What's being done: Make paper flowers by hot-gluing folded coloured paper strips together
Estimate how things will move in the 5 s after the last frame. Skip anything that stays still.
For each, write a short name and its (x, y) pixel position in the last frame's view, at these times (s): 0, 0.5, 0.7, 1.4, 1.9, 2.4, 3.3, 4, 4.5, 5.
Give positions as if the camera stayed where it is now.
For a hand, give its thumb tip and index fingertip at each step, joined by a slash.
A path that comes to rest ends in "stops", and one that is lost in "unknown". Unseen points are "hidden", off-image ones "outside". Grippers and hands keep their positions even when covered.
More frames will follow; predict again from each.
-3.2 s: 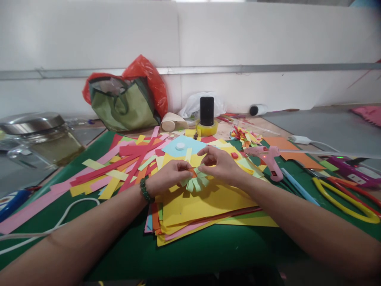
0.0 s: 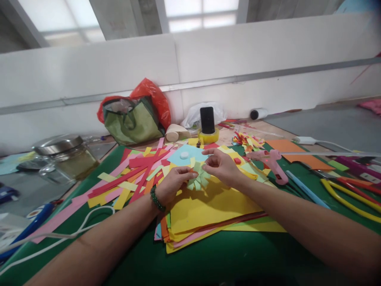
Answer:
light green paper flower: (198, 177) (198, 177) (198, 176) (198, 177) (199, 178) (200, 181) (200, 183) (195, 169) (200, 173) (198, 175)
left hand: (201, 175)/(194, 178) (200, 175)/(195, 177) (201, 175)/(195, 177) (200, 175)/(196, 177) (200, 176)/(195, 179) (201, 179)/(196, 182) (203, 180)/(197, 182) (198, 170)/(195, 170) (200, 172)/(196, 170) (199, 177)/(197, 176)
right hand: (203, 166)/(203, 155) (202, 166)/(203, 156) (207, 159)/(205, 152) (202, 167)/(202, 157) (201, 167)/(202, 157) (201, 170)/(200, 156) (202, 169)/(201, 157) (206, 156)/(204, 152) (205, 172)/(200, 158) (202, 173)/(197, 159)

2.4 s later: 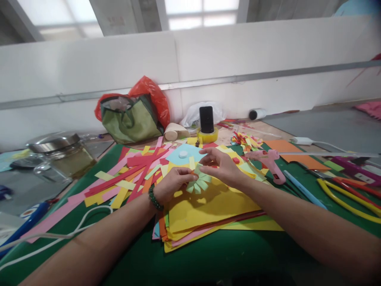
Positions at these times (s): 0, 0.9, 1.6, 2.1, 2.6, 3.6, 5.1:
light green paper flower: (199, 180) (199, 182) (194, 169) (199, 172) (196, 175) (192, 169) (192, 175)
left hand: (200, 178)/(194, 181) (202, 179)/(195, 182) (197, 170)/(194, 169) (199, 172)/(195, 169) (197, 176)/(196, 176) (196, 174)/(197, 171) (200, 177)/(198, 176)
right hand: (200, 169)/(199, 156) (200, 169)/(200, 156) (205, 155)/(203, 151) (204, 172)/(198, 157) (201, 172)/(196, 159) (198, 170)/(198, 156) (194, 176)/(196, 161)

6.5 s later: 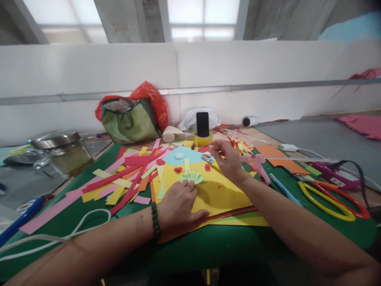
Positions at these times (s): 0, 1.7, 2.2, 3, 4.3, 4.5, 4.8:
pink hot glue gun: (257, 164) (225, 173) (214, 180) (211, 180) (261, 147) (261, 157) (262, 164)
left hand: (208, 210)/(198, 196) (206, 227)/(195, 196) (209, 229)/(196, 198) (210, 229)/(195, 203) (205, 226)/(196, 193) stops
right hand: (212, 149)/(210, 145) (215, 189)/(209, 184) (212, 194)/(215, 199) (212, 194)/(218, 198) (253, 148)/(265, 162) (253, 159)/(267, 173) (257, 171)/(273, 180)

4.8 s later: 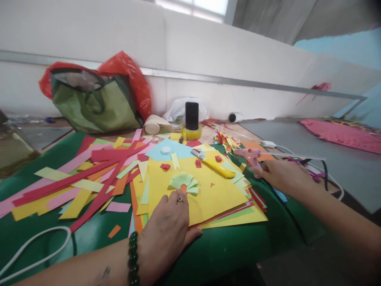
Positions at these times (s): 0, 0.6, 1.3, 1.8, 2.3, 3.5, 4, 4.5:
light green paper flower: (184, 184) (184, 183) (175, 193) stops
small red folded paper strip: hidden hidden (197, 155) (185, 167) (183, 163) (151, 137) (141, 131) (183, 158)
left hand: (197, 229)/(186, 193) (199, 231)/(184, 202) (187, 175)/(190, 179) (185, 166)/(181, 173) (182, 163)/(178, 169) (151, 140)/(145, 143) (143, 134)/(136, 139) (181, 161)/(176, 165)
right hand: (247, 167)/(260, 175) (224, 151)/(218, 144) (203, 158)/(202, 148) (186, 167)/(186, 154) (238, 137)/(237, 138) unknown

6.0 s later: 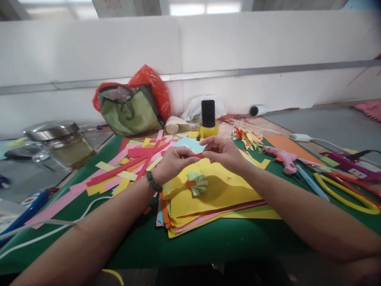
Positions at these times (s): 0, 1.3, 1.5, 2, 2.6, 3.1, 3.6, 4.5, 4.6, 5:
light green paper flower: (197, 184) (197, 184) (197, 184) (197, 184) (194, 168) (193, 160) stops
small red folded paper strip: (200, 155) (204, 153) (221, 126) (219, 128) (210, 140) (200, 158) (198, 164) (200, 166) stops
left hand: (202, 159)/(197, 160) (205, 164)/(205, 164) (152, 129)/(156, 131) (197, 162)/(195, 159) (193, 162)/(187, 161) (189, 158)/(188, 157) (192, 161)/(191, 159) (195, 164)/(193, 155) (197, 165)/(194, 154) (200, 169)/(196, 154)
right hand: (202, 154)/(202, 146) (207, 153)/(208, 151) (223, 129)/(227, 127) (221, 132)/(225, 130) (212, 142)/(217, 140) (202, 157)/(205, 157) (203, 162)/(199, 152) (205, 164)/(196, 150) (205, 165)/(196, 150) (203, 165)/(193, 151)

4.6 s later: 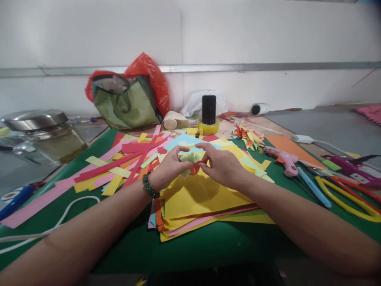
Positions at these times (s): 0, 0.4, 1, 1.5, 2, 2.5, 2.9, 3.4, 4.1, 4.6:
small red folded paper strip: (197, 165) (196, 167) (194, 168) (196, 160) (198, 158) (200, 159) (202, 159) (201, 160) (202, 163) (201, 165)
left hand: (194, 164)/(192, 152) (197, 168)/(193, 151) (196, 169)/(193, 152) (196, 167)/(193, 149) (195, 164)/(194, 150) (194, 167)/(194, 150) (194, 167)/(194, 148) (195, 168)/(195, 146) (194, 171)/(197, 144) (193, 172)/(197, 142)
right hand: (202, 163)/(194, 147) (200, 164)/(191, 149) (198, 164)/(189, 147) (195, 165)/(193, 146) (201, 158)/(199, 145) (197, 164)/(196, 147) (197, 165)/(195, 148) (194, 165)/(195, 148) (198, 168)/(193, 150) (199, 170)/(192, 152)

